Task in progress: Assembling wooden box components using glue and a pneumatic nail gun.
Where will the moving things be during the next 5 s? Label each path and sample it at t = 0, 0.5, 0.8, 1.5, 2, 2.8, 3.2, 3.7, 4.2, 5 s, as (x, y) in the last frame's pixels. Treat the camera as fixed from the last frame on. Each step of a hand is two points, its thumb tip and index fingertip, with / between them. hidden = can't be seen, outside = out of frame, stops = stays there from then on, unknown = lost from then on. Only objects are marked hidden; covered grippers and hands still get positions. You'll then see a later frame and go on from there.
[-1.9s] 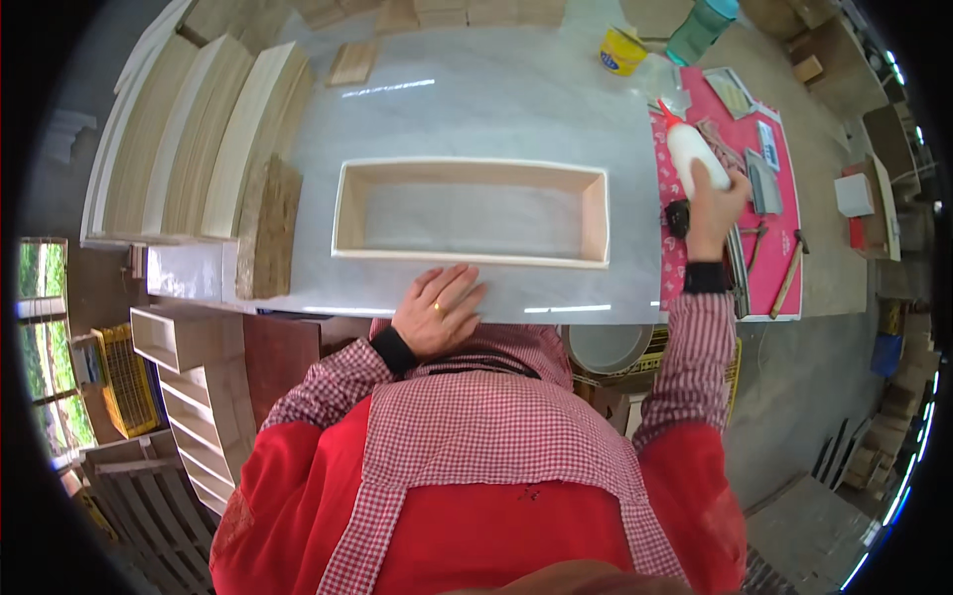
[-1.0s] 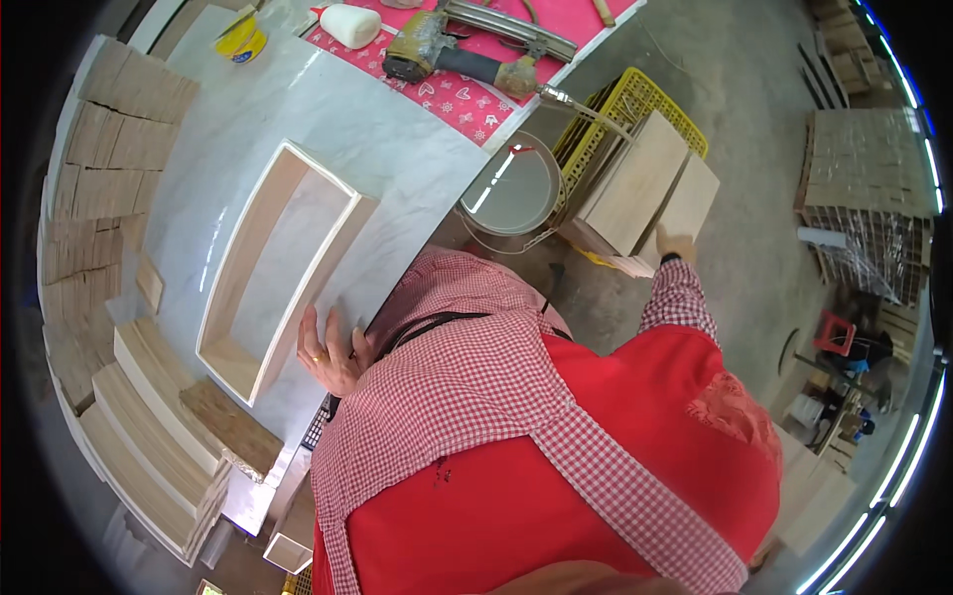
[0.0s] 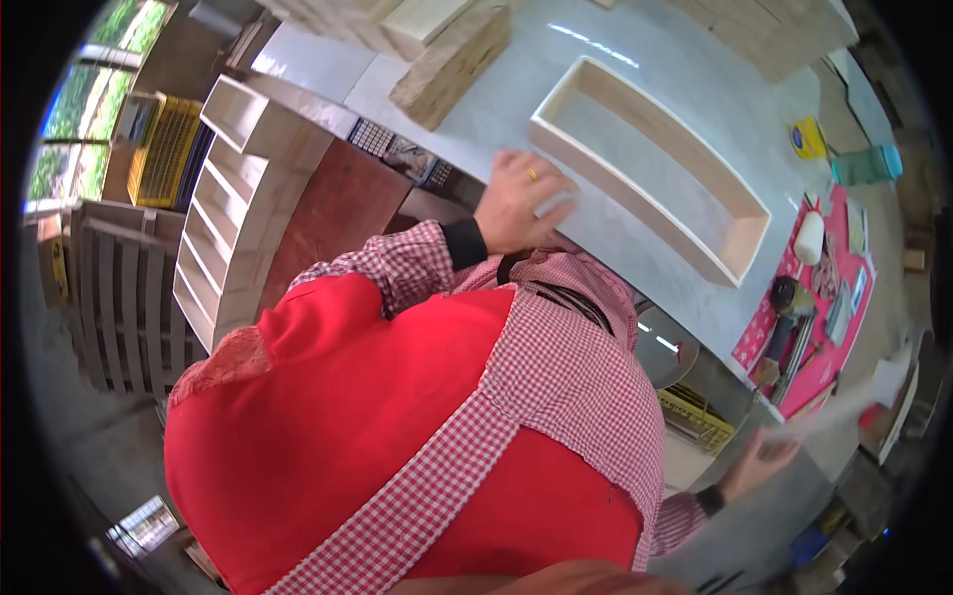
rectangular wooden box frame: (655, 171) (655, 171) (637, 203) (636, 204) (640, 208) (645, 210) (649, 209) (654, 205) (654, 205) (691, 225)
thin plywood panel: (841, 405) (652, 145) (645, 154) (671, 160) (679, 168) (699, 176) (702, 174) (693, 159) (693, 159) (659, 139)
left hand: (566, 210)/(573, 191) (537, 136)/(526, 110) (544, 141)/(536, 117) (541, 130)/(530, 118) (542, 126)/(531, 117) (535, 129)/(530, 120) (531, 133)/(528, 125) (550, 137)/(544, 110) (721, 248)/(745, 199) (727, 247)/(745, 205)
right hand: (757, 431)/(788, 438) (741, 266)/(765, 175) (743, 273)/(762, 179) (734, 269)/(755, 186) (763, 279)/(780, 256) (740, 292)/(743, 295) (747, 282)/(751, 286) (771, 320)/(793, 314) (786, 333)/(804, 327) (782, 336)/(788, 338)

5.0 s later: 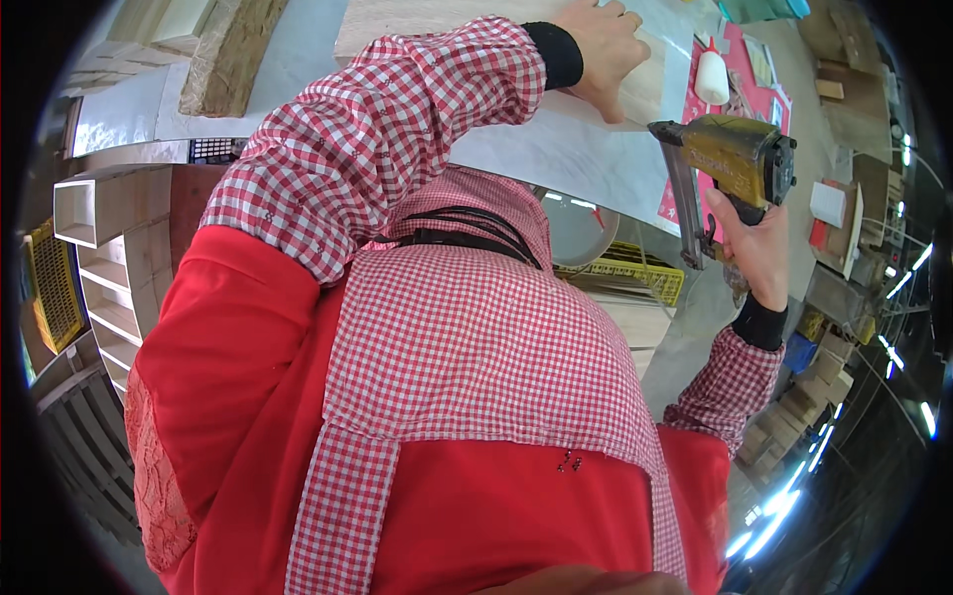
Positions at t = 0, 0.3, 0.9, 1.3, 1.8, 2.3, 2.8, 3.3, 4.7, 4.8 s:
rectangular wooden box frame: (558, 97) (560, 98) (552, 104) (569, 114) (567, 113) (600, 122) (610, 127) (559, 56) (591, 69) (593, 72)
thin plywood panel: (484, 12) (486, 15) (571, 55) (583, 61) (580, 61) (631, 60) (646, 67) (566, 39) (614, 62) (617, 64)
left hand: (612, 109)/(622, 56) (612, 111)/(624, 57) (481, 81)/(490, 4) (523, 93)/(528, 14) (493, 93)/(507, 21) (564, 105)/(582, 40) (587, 112)/(599, 47) (521, 176)/(482, 63) outside outside
right hand: (711, 196)/(718, 194) (707, 198)/(712, 198) (704, 186)/(712, 171) (703, 189)/(710, 177) (704, 190)/(713, 172) (702, 195)/(710, 158) (699, 200)/(708, 159) (708, 205)/(721, 171) stops

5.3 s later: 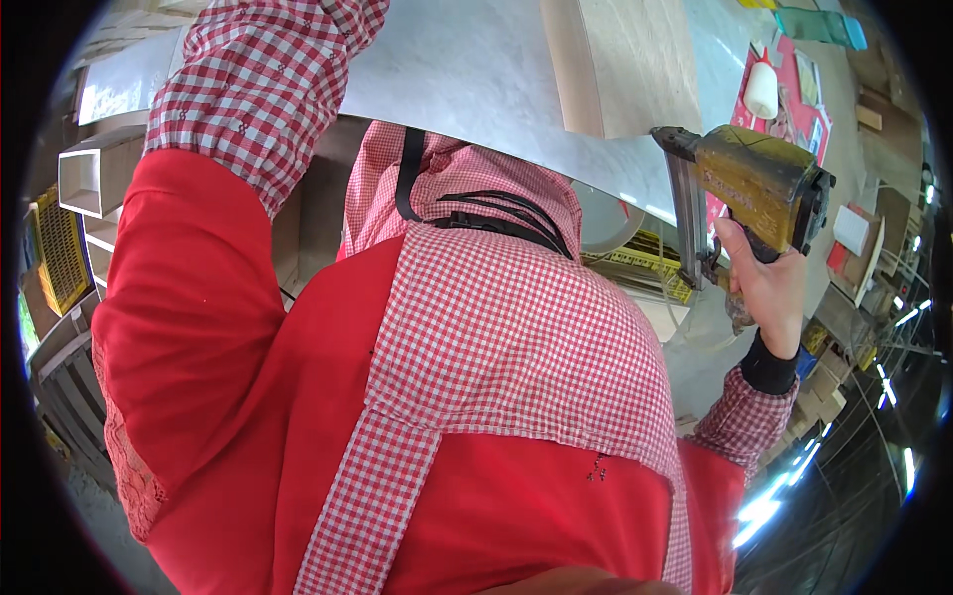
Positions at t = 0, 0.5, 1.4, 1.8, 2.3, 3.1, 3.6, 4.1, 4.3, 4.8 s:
rectangular wooden box frame: (610, 65) (611, 55) (608, 85) (606, 91) (595, 83) (612, 80) (563, 66) (581, 42) (580, 39) (558, 40)
thin plywood panel: (640, 59) (634, 51) outside outside (619, 36) (648, 30) (583, 11) (650, 31) (649, 28) (624, 22)
pneumatic nail gun: (749, 190) (743, 198) (781, 200) (777, 197) (763, 176) (748, 151) (745, 143) (743, 147) (742, 142) (715, 127)
left hand: outside outside (643, 84)/(657, 29) (654, 106)/(671, 49) (560, 48)/outside (593, 61)/outside (486, 76)/outside (576, 87)/outside (575, 83)/outside (559, 86)/outside
right hand: (724, 219)/(729, 207) (718, 224)/(728, 205) (756, 218)/(769, 207) (755, 215)/(758, 210) (732, 207)/(747, 187) (709, 171)/(715, 174) (711, 176)/(720, 176) (702, 193)/(714, 179) (700, 189)/(712, 180) (684, 183)/(700, 159)

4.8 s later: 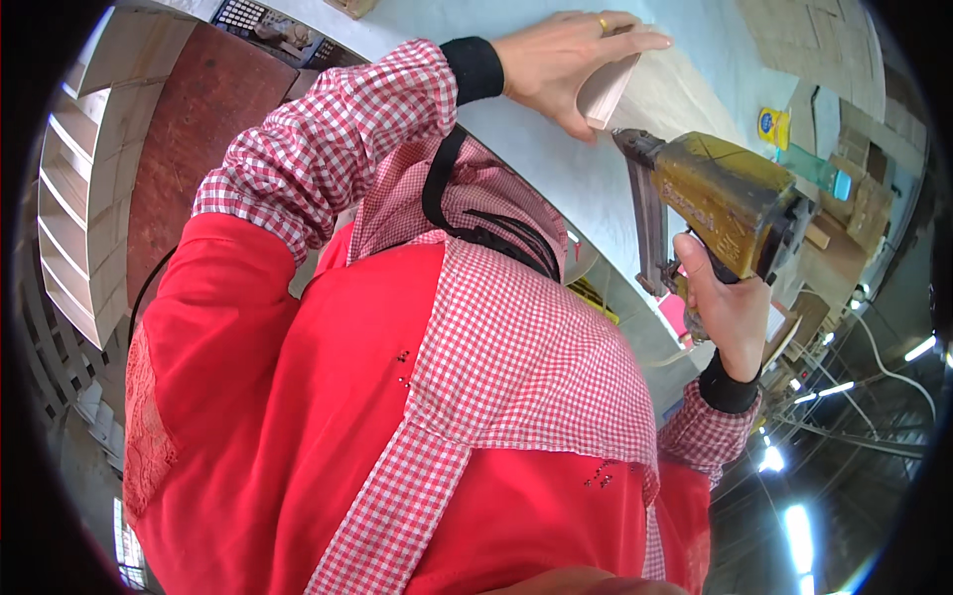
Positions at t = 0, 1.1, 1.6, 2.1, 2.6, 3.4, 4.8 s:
rectangular wooden box frame: (614, 94) (622, 133) (631, 150) (563, 70) (589, 61) (71, 129) (84, 93)
thin plywood panel: (673, 101) (665, 101) (650, 131) (544, 92) (571, 97) hidden hidden
pneumatic nail gun: (721, 202) (725, 187) (767, 318) (700, 295) (691, 308) stops
left hand: (594, 130)/(659, 44) (578, 171)/(637, 58) (559, 126)/(526, 44) (412, 120)/(420, 166) (490, 75)/(472, 67) (74, 168)/(77, 166) (690, 192)/(677, 159)
right hand: (688, 237)/(699, 223) (691, 226)/(714, 195) (746, 317)/(749, 317) (671, 307)/(697, 305) (689, 290)/(704, 291) (701, 192)/(712, 185) (673, 21)/(673, 24)

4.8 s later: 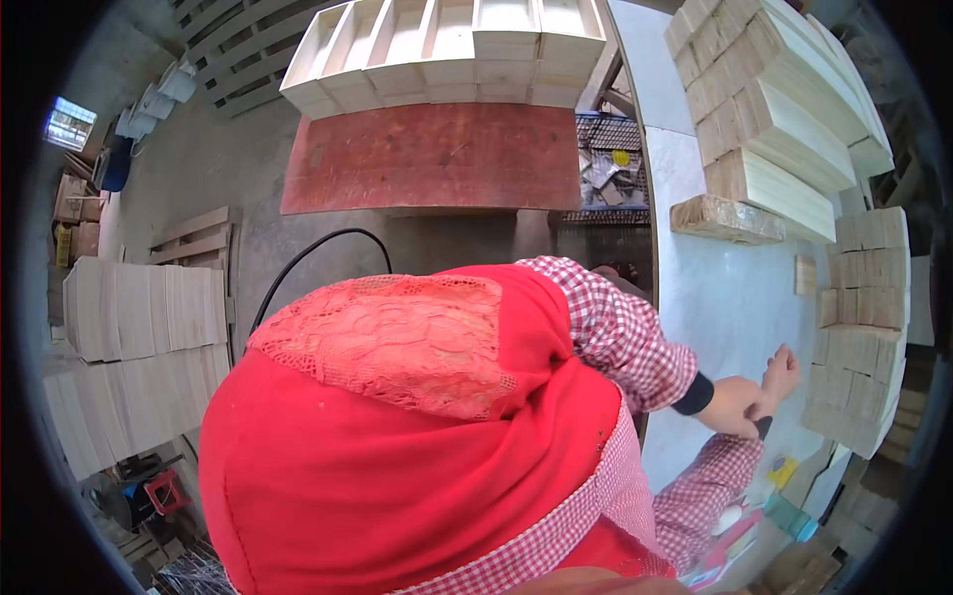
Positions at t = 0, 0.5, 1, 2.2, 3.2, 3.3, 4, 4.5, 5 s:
red checkered sleeve covers: hidden hidden hidden (766, 439) (744, 410) (729, 432) outside stops
left hand: (749, 433)/(751, 412) (814, 333)/(809, 319) (877, 490)/(868, 476) (726, 419)/(723, 408) (805, 420)/(808, 413) (784, 458)/(783, 459) (715, 406)/(716, 404) (666, 247)/(666, 240) (497, 50)/(499, 26)
right hand: (785, 345)/(782, 349) (764, 404)/(769, 401) (711, 487)/(732, 470) (837, 492)/(829, 499) (750, 447)/(791, 456) (735, 474)/(763, 479) (752, 545)/(751, 546) (707, 440)/(702, 438) (676, 428)/(674, 431)

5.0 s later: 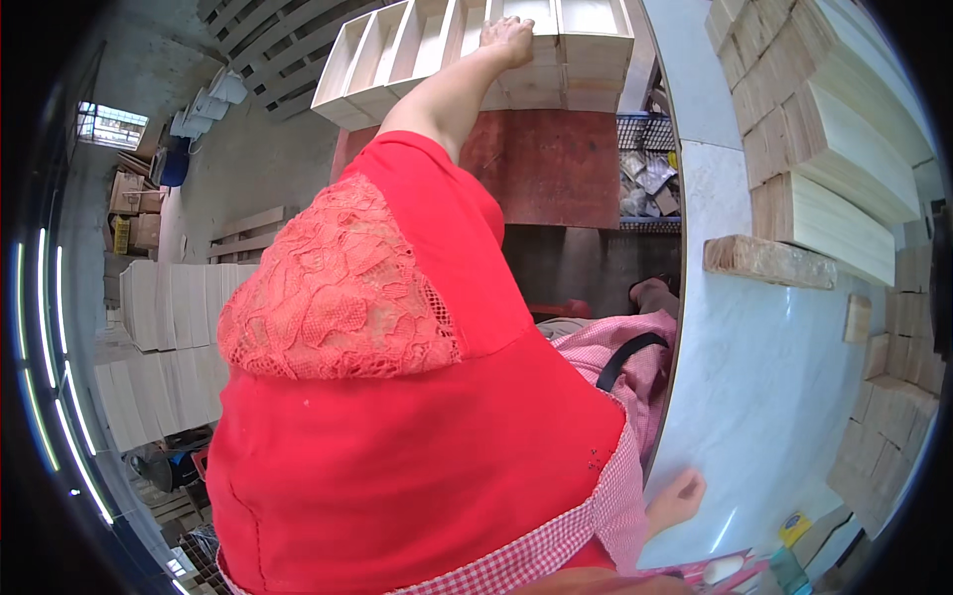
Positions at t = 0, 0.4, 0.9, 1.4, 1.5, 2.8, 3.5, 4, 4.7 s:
rectangular wooden box frame: (523, 25) (504, 18) (630, 135) outside (710, 572) (710, 527) stops
pneumatic nail gun: (651, 590) (651, 590) (651, 590) (651, 590) (651, 589) outside outside outside outside
left hand: (527, 49)/(526, 23) (522, 43)/(506, 28) (649, 268)/(640, 204) (662, 543)/(680, 540) (672, 532)/(690, 525) (684, 515)/(715, 517) (683, 520)/(717, 519) (683, 518)/(718, 519) (716, 484)/(728, 458)
right hand: (692, 471)/(691, 473) (698, 462)/(696, 466) (697, 458)/(700, 454) (647, 581)/(655, 584) (633, 590)/outside outside outside outside outside

